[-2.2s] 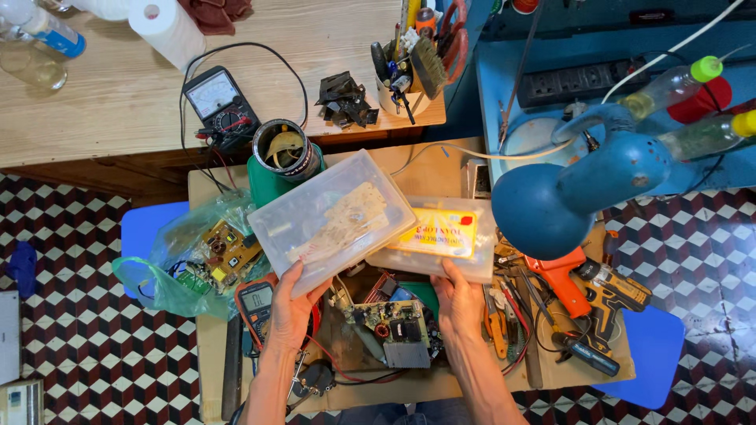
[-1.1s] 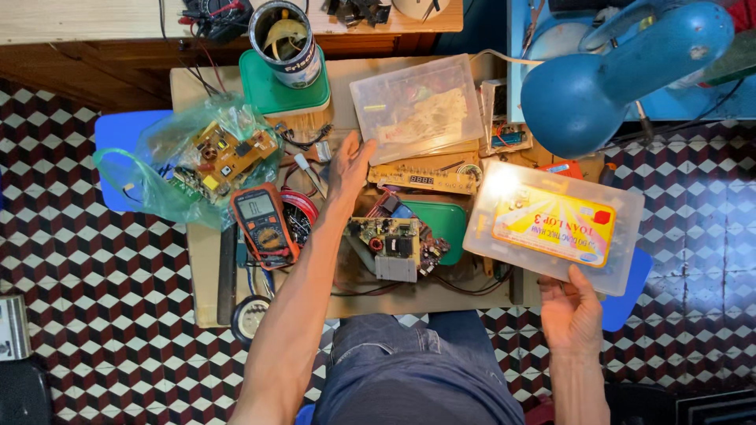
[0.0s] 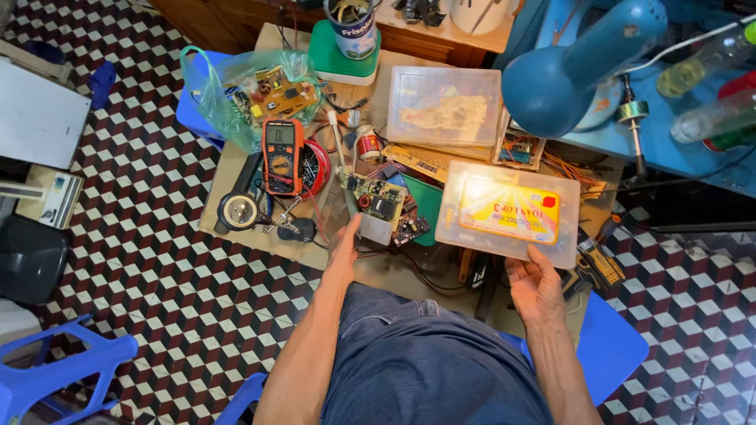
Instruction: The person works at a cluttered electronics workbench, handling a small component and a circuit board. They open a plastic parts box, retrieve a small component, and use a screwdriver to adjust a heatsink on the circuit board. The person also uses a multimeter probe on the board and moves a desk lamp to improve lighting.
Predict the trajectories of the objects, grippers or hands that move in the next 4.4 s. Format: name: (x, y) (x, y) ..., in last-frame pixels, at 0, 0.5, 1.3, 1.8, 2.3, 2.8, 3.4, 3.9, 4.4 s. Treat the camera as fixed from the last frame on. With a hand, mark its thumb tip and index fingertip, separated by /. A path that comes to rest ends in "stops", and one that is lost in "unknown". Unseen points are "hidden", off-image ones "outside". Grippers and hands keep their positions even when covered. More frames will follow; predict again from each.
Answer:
plastic parts box with yellow label: (508, 214) (526, 229) (498, 234) (452, 204) (440, 187) (429, 187) (425, 178) (422, 192) (424, 206)
circuit board with heatsink: (377, 204) (392, 198) (408, 114) (430, 71) (421, 70) stops
long green and tan display board: (418, 164) (418, 164) (471, 126) (462, 140) (452, 143) stops
left hand: (357, 221)/(358, 226) (391, 207)/(388, 205) (399, 126)/(402, 123) (423, 84)/(416, 82) (389, 161)/(385, 157) (372, 198)/(370, 196) (374, 199)/(375, 203) (416, 224)/(405, 224) (388, 192)/(389, 182)
right hand: (531, 249)/(535, 238) (547, 267)/(551, 257) (513, 270)/(519, 263) (472, 233)/(476, 225) (514, 219)/(507, 223) (472, 191)/(482, 180) (468, 206)/(466, 210) (480, 188)/(484, 187) (431, 240)/(430, 248)

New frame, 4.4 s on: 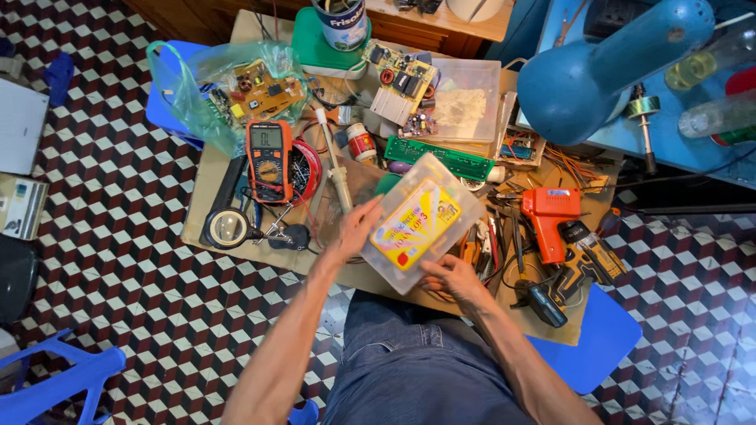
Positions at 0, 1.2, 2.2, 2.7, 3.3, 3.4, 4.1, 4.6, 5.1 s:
plastic parts box with yellow label: (418, 223) (419, 204) stops
silver anti-static bag: hidden hidden (440, 216) (424, 209) (483, 210) (480, 221) (468, 232) (438, 220) (435, 224)
crumpled white paper packet: hidden hidden (395, 206) (395, 206) (406, 195) (406, 191) (396, 191) (430, 196) (432, 200)
left hand: (378, 211)/(380, 198) (367, 225)/(367, 230) (392, 91)/(374, 71) (395, 222)/(389, 188) (387, 208)/(387, 201) (387, 204)/(386, 198) (390, 200)/(396, 203) (422, 206)/(422, 209) (424, 205)/(426, 211)
right hand: (425, 263)/(425, 268) (455, 233)/(454, 239) (471, 231)/(472, 225) (433, 227)/(443, 194) (494, 210)/(496, 201) (497, 217)/(495, 210) (485, 232)/(482, 223) (442, 215)/(440, 205) (442, 215)/(438, 213)

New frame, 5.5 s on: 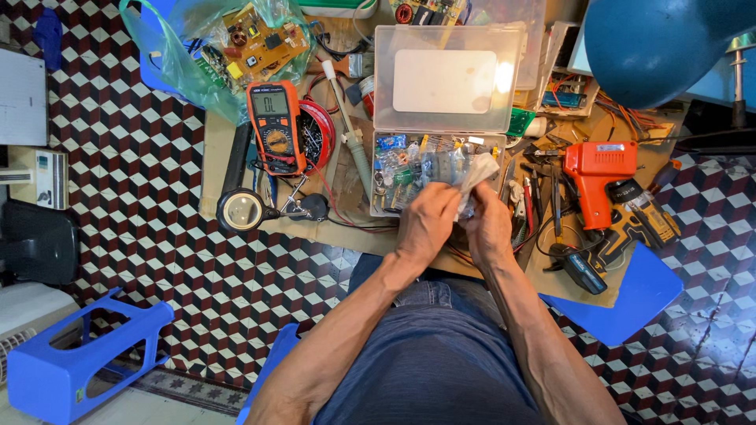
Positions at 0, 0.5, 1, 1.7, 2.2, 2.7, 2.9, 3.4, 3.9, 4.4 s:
silver anti-static bag: (449, 177) (496, 186) stops
crumpled white paper packet: (475, 178) (511, 193) stops
small clear component bag: hidden (428, 181) (428, 181) (426, 186) (387, 187) (388, 168) (392, 161) (387, 172) stops
left hand: (458, 200)/(457, 192) (410, 202)/(402, 184) (411, 213)/(395, 204) (416, 200)/(406, 203) (383, 206)/(381, 208) (395, 191)/(381, 177) (398, 175)/(390, 152) (387, 195)/(385, 185) (405, 205)/(399, 184) (426, 174)/(418, 146)
right hand: (481, 182)/(467, 180) (512, 192)/(507, 182) (509, 196)/(506, 183) stops

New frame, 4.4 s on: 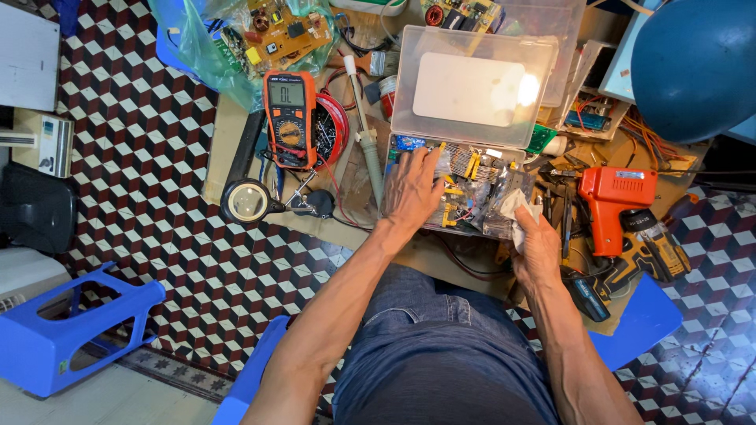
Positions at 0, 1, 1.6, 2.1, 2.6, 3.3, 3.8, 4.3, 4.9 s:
silver anti-static bag: (506, 202) (504, 203) (505, 205) (517, 207) (524, 214) (523, 215) (526, 217) (535, 217) (539, 220)
crumpled white paper packet: (519, 210) (516, 209) (517, 212) (526, 214) (534, 224) (533, 225) (538, 226) (545, 228) (548, 231)
resistor strip with yellow tape: (442, 213) (445, 207) (422, 165) (426, 153) (429, 147) stops
left hand: (440, 180)/(435, 152) (447, 214)/(445, 184) (418, 175)/(407, 165) (436, 182)/(433, 167) (449, 189)/(447, 176) (446, 194)/(449, 178) (467, 187)/(473, 169) (459, 185)/(455, 172) (458, 172)/(468, 142)
right hand: (521, 208)/(515, 201) (521, 207)/(515, 198) (521, 210)/(514, 201) (531, 214)/(524, 206) (539, 223)/(532, 214) (539, 224)/(530, 215) (542, 226)/(535, 217) (550, 229)/(543, 221) (553, 231)/(546, 224)

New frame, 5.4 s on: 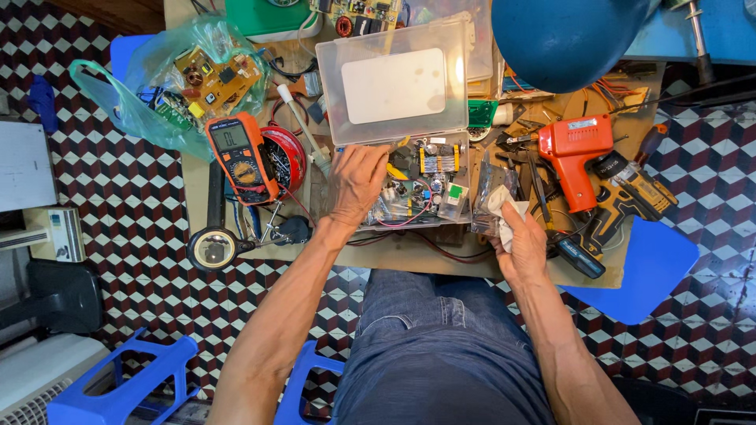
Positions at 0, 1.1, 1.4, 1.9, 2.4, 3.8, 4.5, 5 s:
small bag with green label: (454, 198) (454, 198) (454, 198) (454, 198) (454, 198) (412, 174) (399, 178) (399, 178)
left hand: (384, 160)/(386, 148) (386, 164)/(376, 147) (443, 196)/(442, 160) (425, 178)/(421, 163) (397, 158)/(391, 157) (412, 172)/(406, 164) (429, 202)/(432, 179) (421, 200)/(426, 186)
right hand: (507, 205)/(501, 200) (507, 206)/(501, 199) (507, 204)/(500, 198) (509, 205)/(503, 199) (511, 205)/(505, 199) (518, 207)/(512, 199) stops

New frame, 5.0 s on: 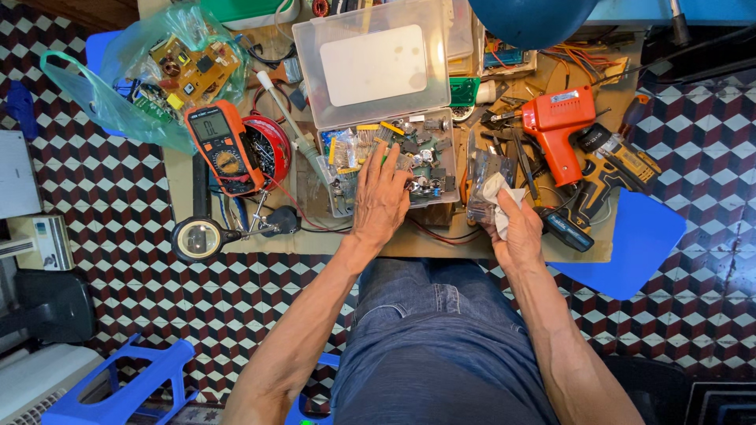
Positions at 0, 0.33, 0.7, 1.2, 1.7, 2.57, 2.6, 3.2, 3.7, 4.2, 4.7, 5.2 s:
plastic parts box with yellow label: (390, 157) (390, 157) (390, 157) (390, 157) (390, 157) (381, 185) (379, 185) (358, 183) (370, 199) (383, 195) (376, 193) (425, 150)
silver anti-static bag: (487, 188) (487, 186) (487, 186) (481, 185) (473, 180) (424, 157) (421, 155) (424, 164) hidden hidden hidden hidden
crumpled white paper packet: (500, 195) (500, 193) (498, 192) (493, 191) (485, 185) (394, 164) (393, 167) (415, 178) hidden hidden hidden hidden
left hand: (403, 190)/(407, 175) (405, 196)/(420, 183) (408, 199)/(429, 179) (394, 208)/(407, 185) (391, 205)/(403, 176) (310, 98)/(311, 91) (310, 95)/(314, 88) (310, 168)/(302, 137) (335, 220)/(301, 191) (345, 216)/(339, 210) (333, 213)/(339, 209) (316, 129)/(326, 128)
right hand: (504, 192)/(497, 184) (504, 191)/(499, 184) (503, 192)/(497, 183) (498, 190)/(491, 182) (487, 185)/(481, 177) (398, 202)/(395, 168) (396, 202)/(391, 169) (482, 160)/(473, 151) (456, 183)/(464, 161) (452, 192)/(460, 179) (446, 190)/(443, 190) (490, 182)/(489, 163)

